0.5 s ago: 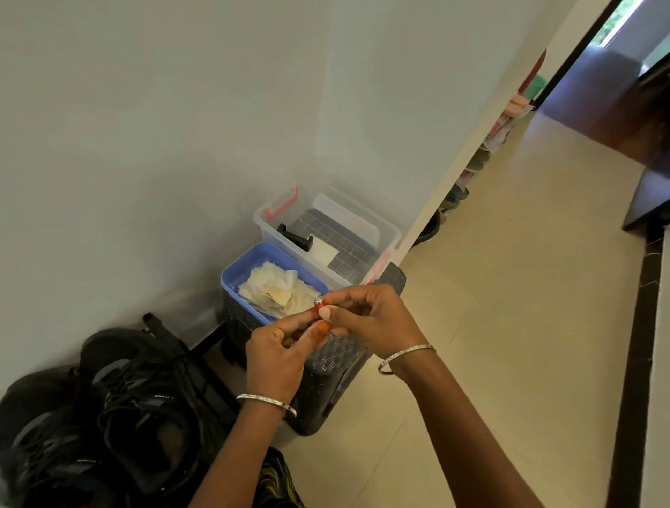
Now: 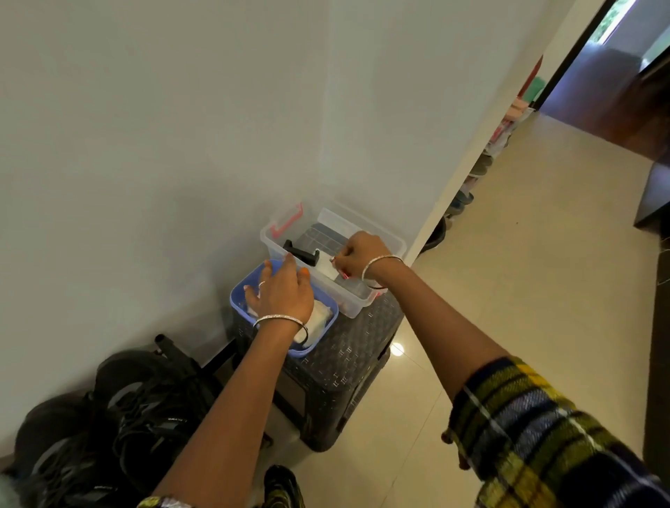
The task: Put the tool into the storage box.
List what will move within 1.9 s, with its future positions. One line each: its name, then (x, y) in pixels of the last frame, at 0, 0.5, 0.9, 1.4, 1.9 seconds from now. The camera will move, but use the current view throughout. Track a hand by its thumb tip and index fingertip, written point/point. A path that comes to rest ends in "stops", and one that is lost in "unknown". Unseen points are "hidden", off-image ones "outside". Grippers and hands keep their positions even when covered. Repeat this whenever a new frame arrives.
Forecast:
right hand: (336, 262)/(346, 271) (321, 268)/(329, 269) (344, 285)/(349, 274) (353, 281)/(353, 268) (332, 277)/(339, 268)

